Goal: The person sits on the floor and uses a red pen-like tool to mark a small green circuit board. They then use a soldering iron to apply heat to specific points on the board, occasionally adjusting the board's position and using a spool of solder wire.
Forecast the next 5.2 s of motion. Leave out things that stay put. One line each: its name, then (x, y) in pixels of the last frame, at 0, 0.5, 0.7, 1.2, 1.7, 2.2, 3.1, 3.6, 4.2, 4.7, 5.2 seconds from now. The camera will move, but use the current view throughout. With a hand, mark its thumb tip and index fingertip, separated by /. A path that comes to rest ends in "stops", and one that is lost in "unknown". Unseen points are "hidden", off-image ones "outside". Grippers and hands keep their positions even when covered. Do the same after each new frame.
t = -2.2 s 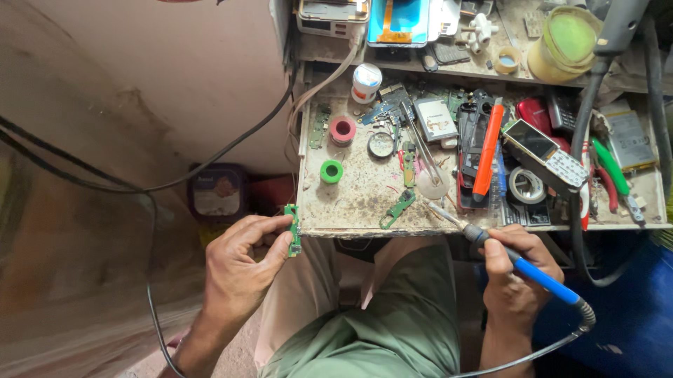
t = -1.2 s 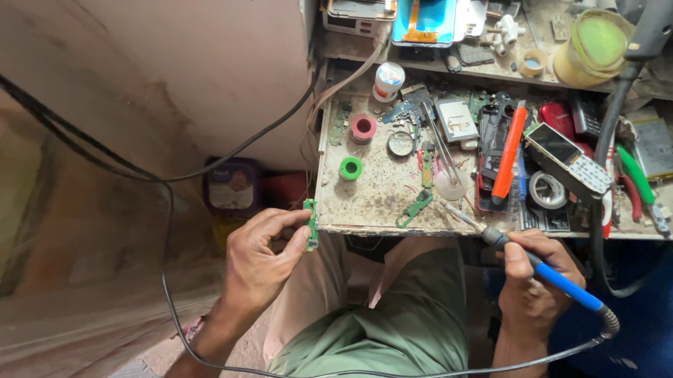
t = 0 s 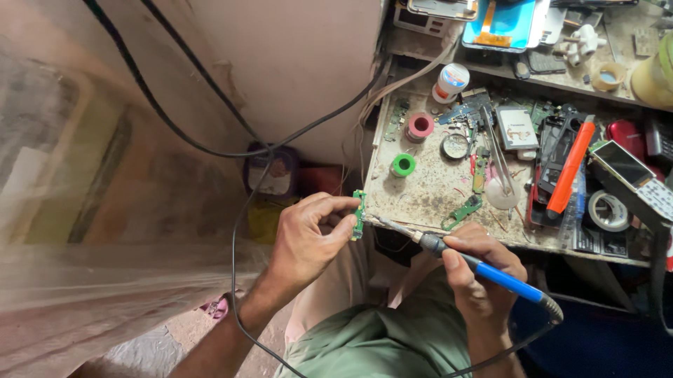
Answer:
blue soldering iron: (473, 265) (463, 263) (460, 262) (455, 261) (455, 261) (456, 260) (462, 256) (459, 260) (457, 256) (461, 259) (461, 260)
right hand: (448, 254)/(450, 243) (437, 251)/(441, 240) (435, 250)/(438, 240) (429, 250)/(433, 239) (429, 251)/(433, 238) (430, 250)/(433, 237) (436, 245)/(437, 234) (432, 250)/(434, 238) (430, 247)/(431, 234) (437, 246)/(438, 237) (435, 250)/(436, 239)

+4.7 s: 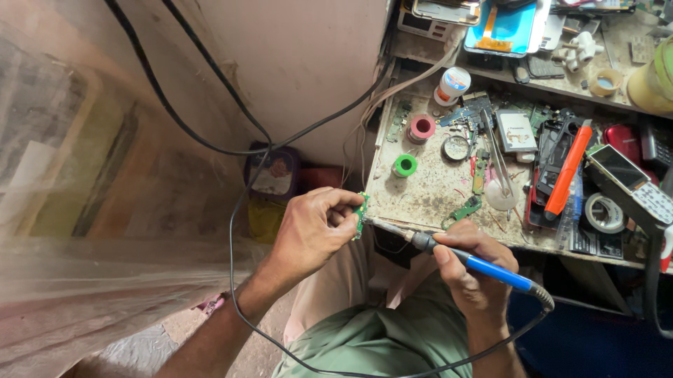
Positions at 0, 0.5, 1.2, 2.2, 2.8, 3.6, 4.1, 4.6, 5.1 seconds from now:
blue soldering iron: (463, 260) (463, 261) (464, 262) (464, 262) (467, 263) (516, 293) (559, 301) (554, 292) (540, 276)
small green circuit board with gold pad: (361, 214) (361, 214) (361, 214) (361, 214) (362, 215) (410, 203) (442, 195) stops
left hand: (354, 214)/(358, 201) (355, 215)/(359, 201) (355, 214)/(359, 199) (355, 216)/(359, 200) (354, 216)/(359, 200) (416, 233)/(431, 189) (434, 219)/(437, 182) (439, 224)/(424, 216) (437, 223)/(431, 204)
right hand: (440, 248)/(440, 239) (438, 251)/(438, 241) (439, 252)/(440, 241) (438, 252)/(439, 242) (444, 251)/(444, 241) (491, 284)/(499, 255) (537, 290)/(538, 263) (524, 276)/(537, 257) (532, 279)/(528, 236)

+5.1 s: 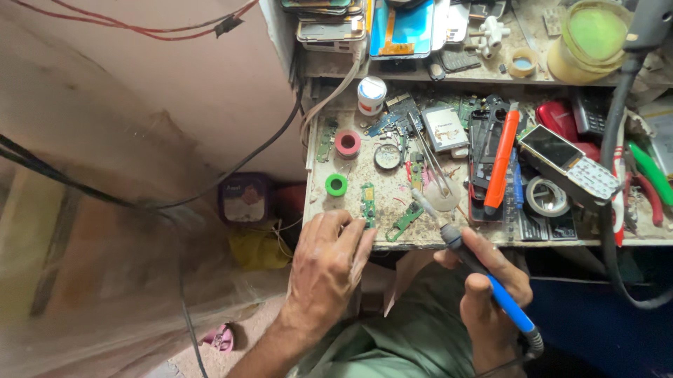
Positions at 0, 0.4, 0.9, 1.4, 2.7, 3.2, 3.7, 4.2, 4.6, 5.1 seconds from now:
blue soldering iron: (482, 273) (480, 255) (481, 246) (476, 244) (474, 241) (472, 242) (476, 243) (473, 241) (471, 242) (477, 240)
right hand: (470, 279)/(469, 230) (455, 244)/(457, 226) (452, 229)/(453, 222) (444, 232)/(445, 221) (445, 229)/(446, 221) (444, 227)/(445, 220) (448, 227)/(450, 223) (445, 227)/(447, 220) (443, 225)/(445, 221) (452, 222)/(451, 219)

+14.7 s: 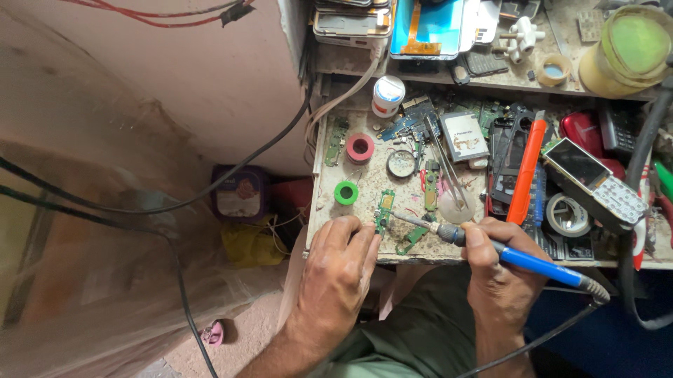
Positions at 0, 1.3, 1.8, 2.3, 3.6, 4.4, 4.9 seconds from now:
blue soldering iron: (501, 253) (601, 303) (593, 298) (584, 293) (466, 246) (448, 265) (441, 266)
green solder wire spool: (346, 192) (346, 192) (346, 192) (346, 192) (350, 193) (348, 219) (348, 220)
left hand: (379, 245)/(373, 225) (414, 237)/(406, 231) (424, 230)/(435, 203) (446, 248)/(444, 219) (362, 200)/(344, 166) (360, 224)/(344, 193) (362, 226)/(347, 197)
right hand: (475, 233)/(475, 229) (600, 298)/(586, 276) (592, 295)/(576, 272) (580, 288)/(565, 263) (436, 224)/(442, 209) (415, 241)/(422, 227) (410, 244)/(418, 231)

